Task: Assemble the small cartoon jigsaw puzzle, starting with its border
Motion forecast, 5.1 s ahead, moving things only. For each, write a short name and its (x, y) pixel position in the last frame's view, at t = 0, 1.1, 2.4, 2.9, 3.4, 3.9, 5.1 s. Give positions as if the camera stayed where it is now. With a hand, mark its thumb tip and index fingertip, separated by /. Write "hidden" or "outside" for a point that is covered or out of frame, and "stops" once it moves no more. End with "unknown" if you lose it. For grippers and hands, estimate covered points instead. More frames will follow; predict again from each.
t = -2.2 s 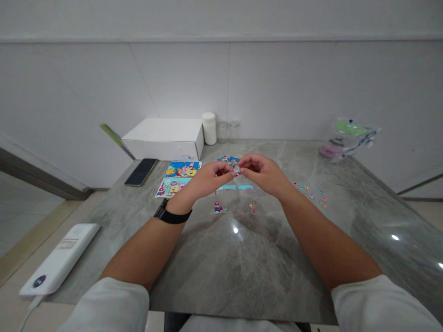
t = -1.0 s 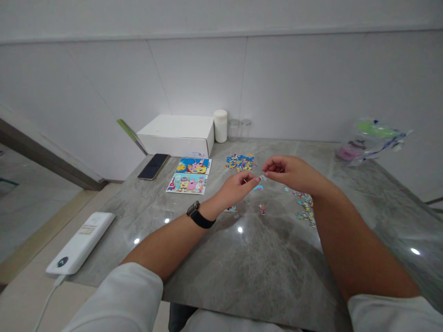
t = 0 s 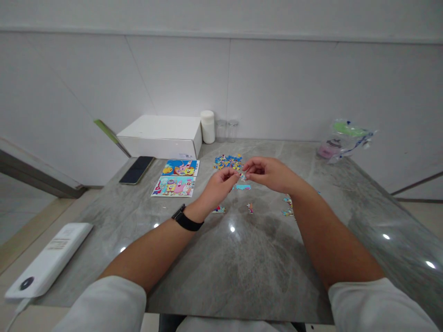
small pale blue and white puzzle piece: (243, 175) (244, 179) (250, 202) stops
left hand: (241, 175)/(237, 180) (246, 179)/(240, 185) (249, 235)/(253, 215) (253, 233)/(256, 215) (250, 227)/(255, 215) (251, 226)/(255, 215) (257, 223)/(260, 222)
right hand: (244, 177)/(243, 174) (245, 183)/(242, 181) (254, 200)/(249, 199) (253, 200)/(249, 197) (261, 185)/(257, 183) (265, 178)/(264, 176) (289, 164)/(287, 162)

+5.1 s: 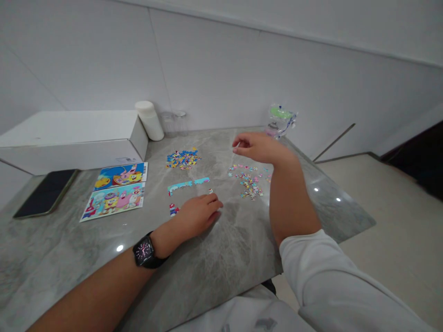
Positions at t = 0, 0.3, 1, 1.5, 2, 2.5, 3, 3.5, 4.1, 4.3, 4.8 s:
small pastel puzzle piece: hidden hidden hidden (254, 191) (221, 182) (195, 191) (193, 199) (191, 195) (193, 196) (193, 199) (209, 199)
left hand: (217, 213)/(220, 210) (223, 220)/(223, 221) (225, 217)/(227, 216) (212, 198)/(216, 184) (172, 189)/(178, 180) (192, 204)/(190, 194) (192, 205)/(192, 199) (189, 201)/(189, 196) (191, 203)/(191, 197) (192, 204)/(192, 199) (207, 204)/(208, 199)
right hand: (235, 150)/(234, 148) (256, 158)/(255, 156) (255, 197)/(253, 193) (256, 197)/(255, 196) (223, 183)/(224, 182) (198, 194)/(198, 190) (195, 200)/(194, 197) (199, 195)/(196, 192) (199, 196)/(197, 198) (218, 171)/(216, 172) (223, 200)/(213, 201)

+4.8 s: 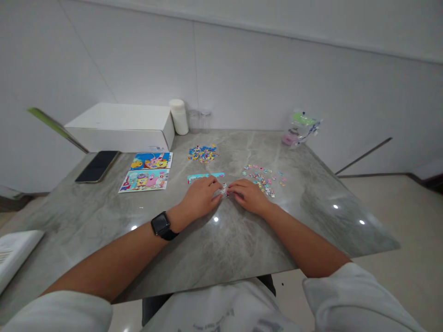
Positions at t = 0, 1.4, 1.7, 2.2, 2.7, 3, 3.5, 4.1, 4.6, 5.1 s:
left hand: (221, 195)/(222, 191) (222, 203)/(226, 200) (223, 203)/(226, 200) (224, 202)/(226, 199) (224, 201)/(226, 198) stops
right hand: (235, 194)/(226, 194) (236, 197)/(225, 196) (236, 197)/(225, 196) (236, 197)/(225, 195) (236, 196)/(226, 195) (257, 177)/(246, 174) (273, 186)/(268, 186) (272, 192)/(269, 190) (284, 191)/(280, 190) (279, 199)/(276, 196)

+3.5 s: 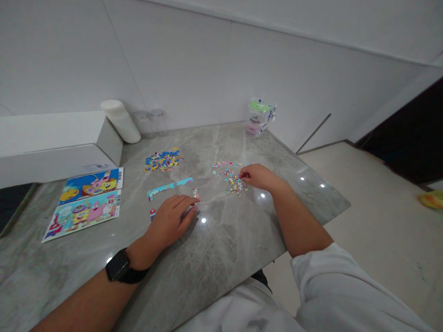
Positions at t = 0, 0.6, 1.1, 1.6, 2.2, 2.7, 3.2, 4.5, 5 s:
small yellowish puzzle piece: hidden hidden hidden hidden (244, 185) (206, 183) (174, 177) (174, 176) (177, 173)
left hand: (195, 208)/(199, 204) (194, 207)/(198, 203) (194, 207)/(198, 203) (194, 207)/(198, 203) (191, 204)/(195, 201) (186, 202)/(190, 197) (165, 190)/(163, 184) (162, 188)/(161, 181) (163, 190)/(163, 184)
right hand: (244, 179)/(240, 180) (245, 185)/(241, 184) (255, 181)/(252, 181) (252, 191)/(249, 188) (251, 190)/(250, 190) (204, 185)/(208, 185) (172, 177)/(174, 177) (176, 178)/(175, 176) (178, 172)/(177, 172)

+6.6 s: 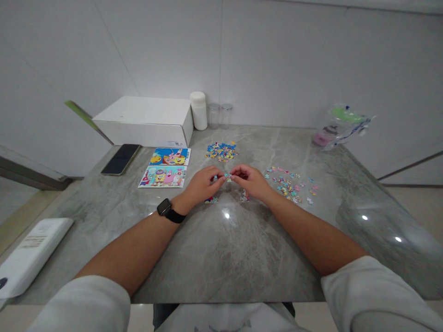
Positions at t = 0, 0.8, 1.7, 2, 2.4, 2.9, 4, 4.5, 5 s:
small yellowish puzzle piece: (229, 178) (230, 179) (229, 198) stops
small pink and blue puzzle piece: hidden hidden hidden hidden hidden hidden hidden (281, 180) (271, 170)
left hand: (225, 179)/(223, 181) (226, 181)/(224, 185) (220, 173)/(218, 177) (220, 174)/(219, 178) (221, 176)/(219, 180) (225, 179)/(222, 183) (233, 193)/(232, 190) (233, 192)/(232, 191) (190, 150)/(200, 153)
right hand: (230, 178)/(230, 176) (233, 175)/(230, 174) (230, 196)/(227, 197) (230, 199)/(227, 197) (229, 198)/(228, 197) (286, 149)/(281, 152) (284, 175)/(285, 173) (283, 186)/(282, 183) (275, 172)/(273, 170)

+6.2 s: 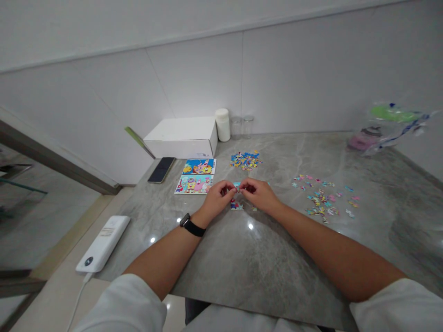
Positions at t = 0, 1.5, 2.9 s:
small pink and blue puzzle piece: (237, 190) (233, 199) (231, 198)
right hand: (241, 191)/(239, 191) (242, 205)/(234, 208) (242, 205)/(234, 208)

